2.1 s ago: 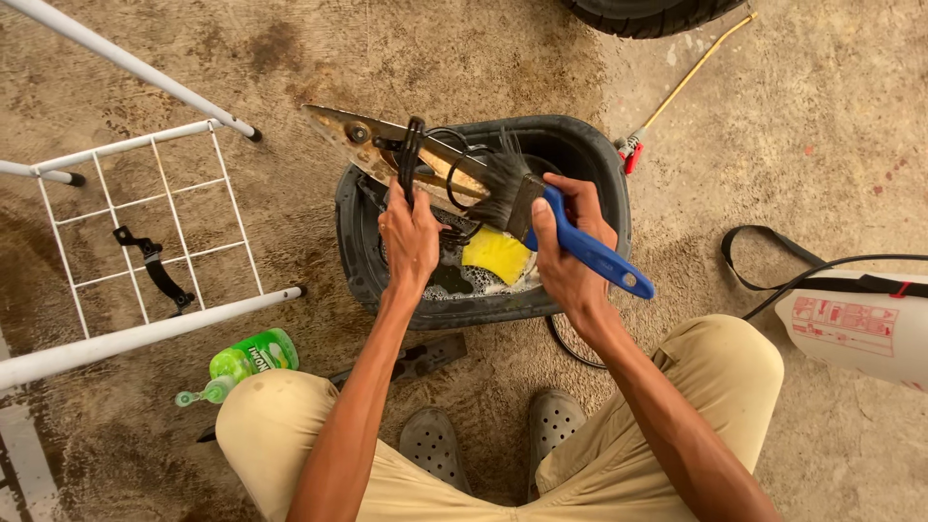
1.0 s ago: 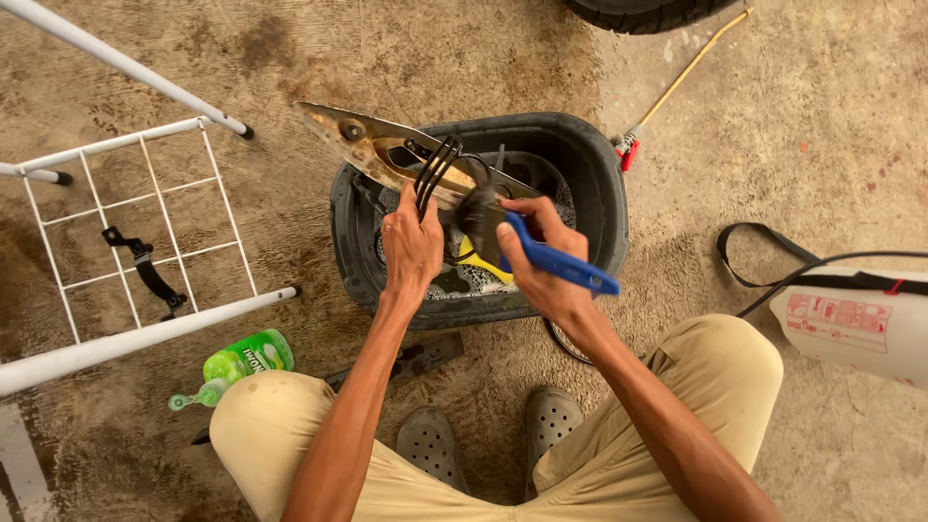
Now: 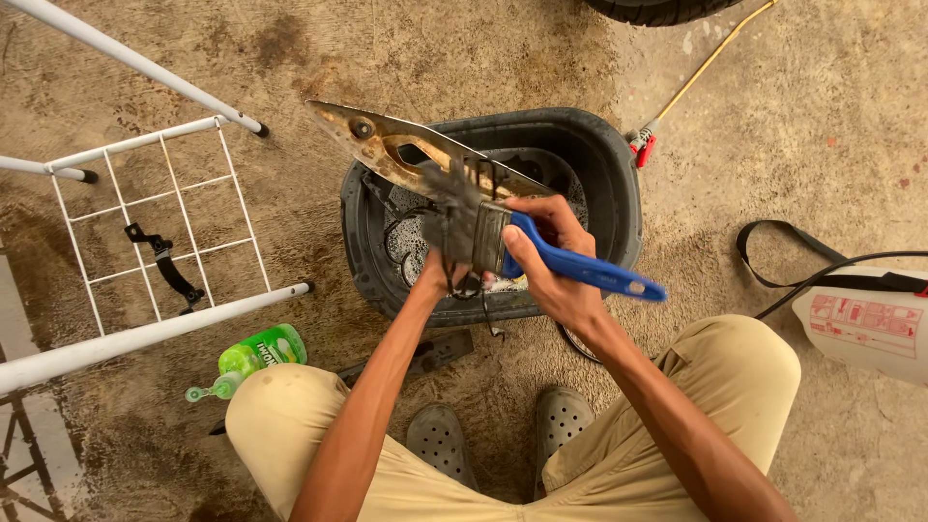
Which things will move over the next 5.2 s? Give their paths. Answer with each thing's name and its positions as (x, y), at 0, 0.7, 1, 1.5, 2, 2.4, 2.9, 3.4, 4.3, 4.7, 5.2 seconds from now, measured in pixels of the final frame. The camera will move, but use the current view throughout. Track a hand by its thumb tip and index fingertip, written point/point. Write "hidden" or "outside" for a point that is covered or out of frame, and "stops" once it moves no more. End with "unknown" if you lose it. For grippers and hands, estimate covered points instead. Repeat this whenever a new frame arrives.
black wire guard with bracket: (467, 239) (461, 237) (461, 233) (458, 236) (461, 240) (455, 219) (451, 222) (458, 225) (461, 256) (461, 253) (458, 249)
blue-handled paintbrush: (534, 252) (567, 225) (536, 246) (554, 224) (539, 233) (529, 249) (522, 249) (525, 259) (542, 242) (535, 242) (600, 205)
left hand: (477, 233)/(484, 239) (447, 197)/(476, 229) (442, 190)/(490, 213) (439, 194)/(495, 202) (440, 195)/(493, 217) (458, 202)/(479, 202) (455, 184)/(477, 192) (436, 189)/(477, 199) (438, 196)/(503, 227) (448, 195)/(504, 238) (466, 210)/(492, 216)
right hand: (510, 231)/(513, 210) (540, 201)/(545, 179) (511, 225)/(513, 209) (529, 207)/(537, 179) (514, 211)/(521, 192) (500, 230)/(502, 216) (500, 228)/(506, 210) (498, 242)/(502, 232) (512, 220)/(518, 203) (500, 225)/(507, 204) (587, 178)/(596, 161)

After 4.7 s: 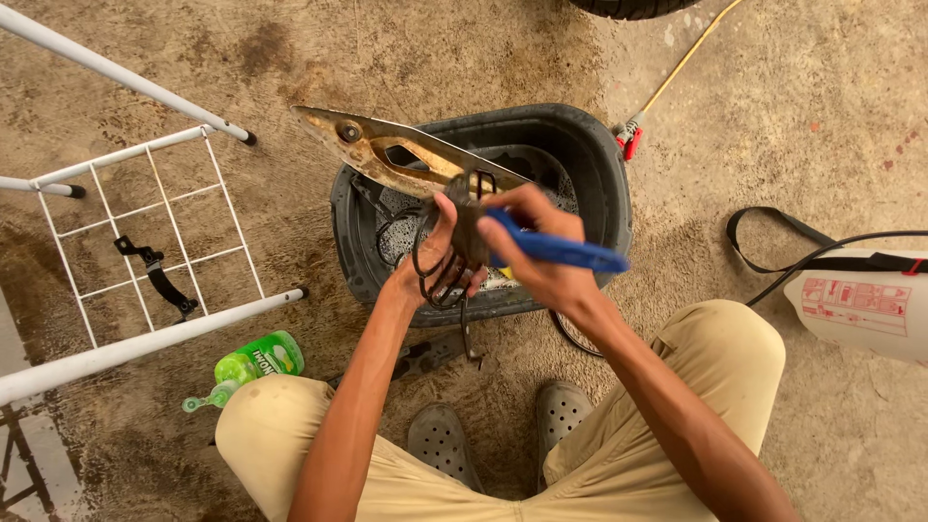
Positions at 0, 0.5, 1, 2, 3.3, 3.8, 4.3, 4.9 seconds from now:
black wire guard with bracket: (450, 254) (447, 250) (442, 255) (401, 228) (436, 203) (391, 194) (362, 206) (407, 228)
blue-handled paintbrush: (522, 241) (585, 202) (561, 227) (602, 191) (598, 197) (541, 221) (444, 257) (548, 206)
left hand: (434, 196)/(492, 237) (454, 210)/(481, 216) (438, 203)/(466, 210) (409, 174)/(408, 172) (400, 180)/(418, 186) (329, 158)/(383, 154) (313, 165)/(359, 146) (332, 185)/(416, 169)
right hand: (487, 225)/(492, 203) (571, 175)/(580, 158) (534, 203)/(542, 185) (582, 163)/(591, 152) (580, 164)/(574, 147) (511, 207)/(510, 190) (441, 259)/(438, 246) (519, 180)/(516, 160)

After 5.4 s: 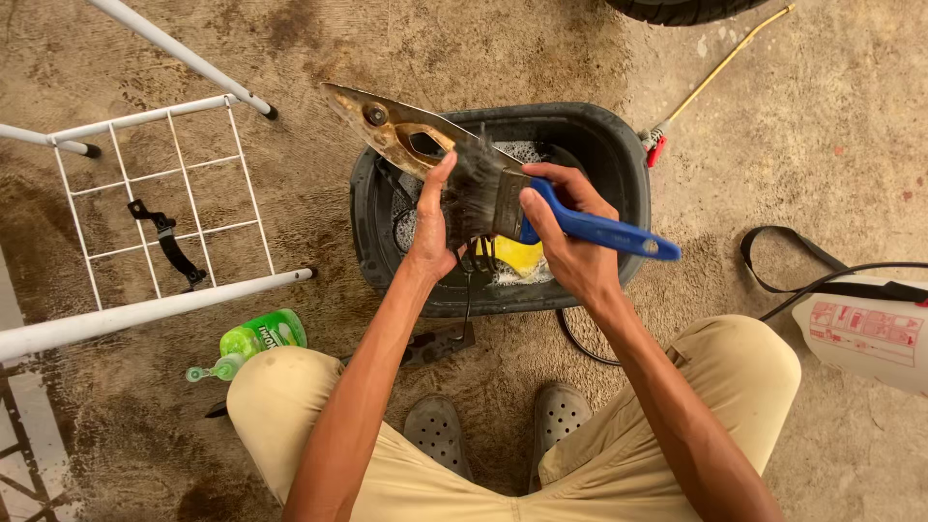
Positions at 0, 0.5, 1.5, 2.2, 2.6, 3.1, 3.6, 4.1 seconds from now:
black wire guard with bracket: (473, 235) (456, 217) (424, 201) (421, 195) (434, 203) (430, 206) (442, 216) (475, 254)
blue-handled paintbrush: (548, 215) (532, 254) (516, 257) (525, 260) (535, 260) (526, 265) (517, 265) (564, 205)
left hand: (441, 166)/(487, 170) (433, 156)/(484, 165) (396, 141)/(428, 149) (383, 142)/(416, 148) (458, 184)/(448, 165) (457, 188)/(442, 171) (418, 158)/(443, 176) (490, 220)/(503, 211)
right hand: (524, 210)/(523, 188) (506, 227)/(502, 204) (498, 256)/(492, 231) (500, 264)/(491, 237) (510, 257)/(502, 233) (501, 266)/(491, 243) (499, 263)/(491, 239) (543, 187)/(538, 164)

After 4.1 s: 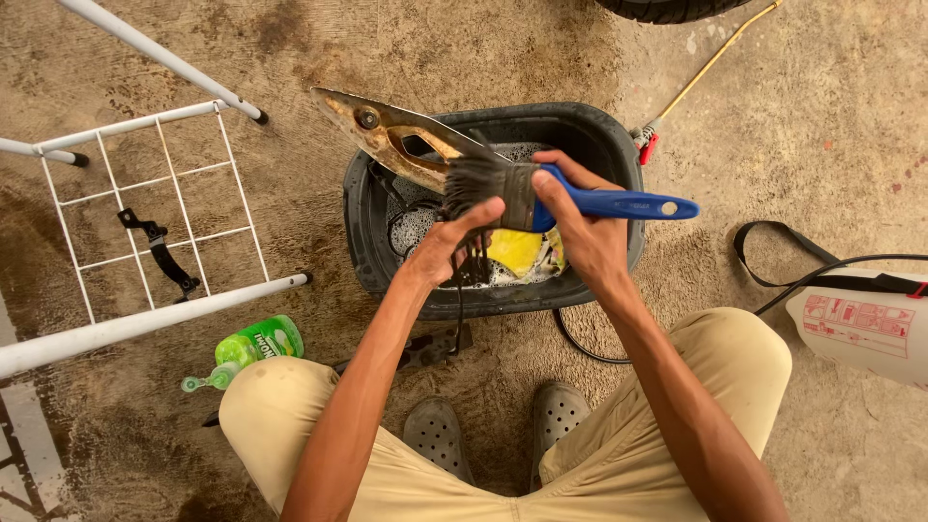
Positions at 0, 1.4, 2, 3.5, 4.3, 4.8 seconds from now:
black wire guard with bracket: (470, 249) (457, 247) (444, 222) (422, 193) (592, 207) (669, 165)
blue-handled paintbrush: (558, 199) (584, 230) (636, 229) (483, 238) (507, 249) (507, 249)
brass sprayer wand with red handle: (682, 93) (682, 93) (682, 93) (682, 93) (682, 93) (717, 107)
left hand: (484, 215)/(498, 205) (528, 306)/(461, 196) (500, 240)/(442, 177) (326, 145)/(409, 146) (537, 146)/(595, 163) (674, 127)/(680, 136)
right hand: (536, 181)/(532, 158) (544, 213)/(544, 188) (594, 200)/(598, 176) (492, 251)/(523, 245) (631, 208)/(626, 231) (658, 143)/(681, 177)

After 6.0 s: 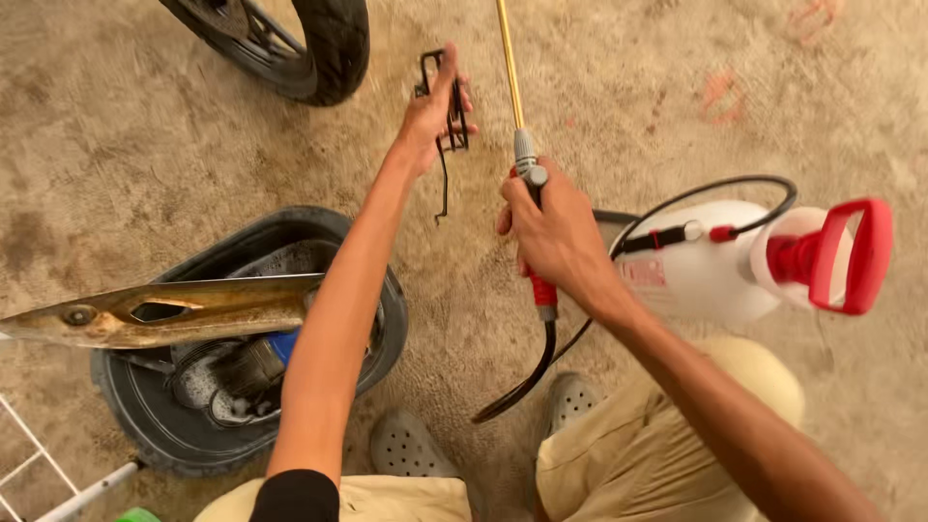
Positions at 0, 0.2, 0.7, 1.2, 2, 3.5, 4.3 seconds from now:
black wire guard with bracket: (445, 104) (452, 110) (456, 91) (439, 109) (421, 93) (426, 90) (425, 85)
brass sprayer wand with red handle: (516, 101) (542, 155) (552, 205) (540, 225) (538, 222) (543, 248) (559, 237)
left hand: (447, 82)/(471, 109) (450, 64)/(475, 100) (440, 36)/(476, 75) (434, 61)/(432, 62) (414, 50)/(426, 61) (391, 37)/(426, 35) (387, 31)/(420, 31)
right hand: (514, 197)/(518, 210) (511, 211)/(511, 234) (551, 281)/(557, 306) (551, 288)/(562, 304) (555, 302)/(565, 318) (566, 315)/(582, 321) (579, 307)/(593, 305)

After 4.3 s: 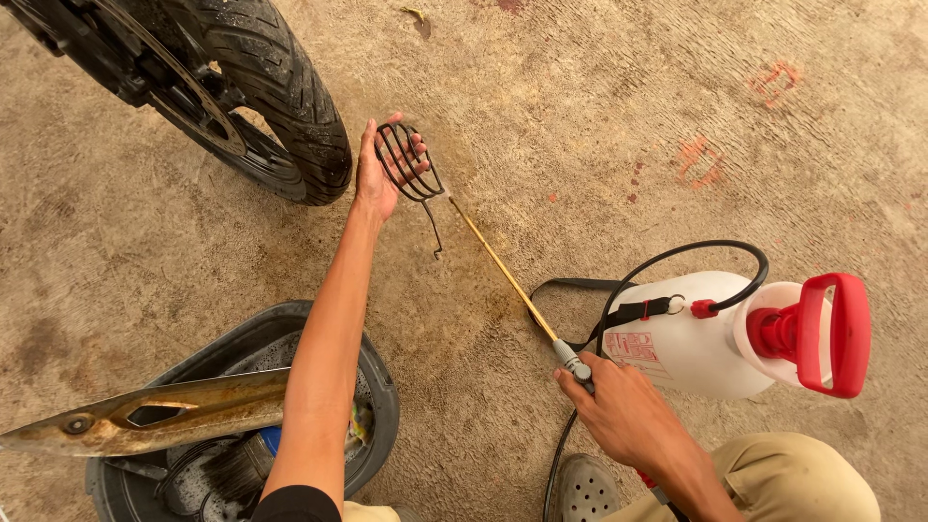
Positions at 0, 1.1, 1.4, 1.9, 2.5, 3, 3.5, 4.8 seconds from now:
brass sprayer wand with red handle: (529, 304) (532, 295) (529, 301) (534, 286) (523, 296) (527, 305) (519, 311) (526, 313)
left hand: (370, 121)/(402, 116) (388, 125)/(417, 139) (380, 120)/(412, 134) (385, 123)/(419, 135) (384, 121)/(418, 132) (370, 113)/(408, 117) (356, 108)/(396, 107) (411, 127)/(423, 129)

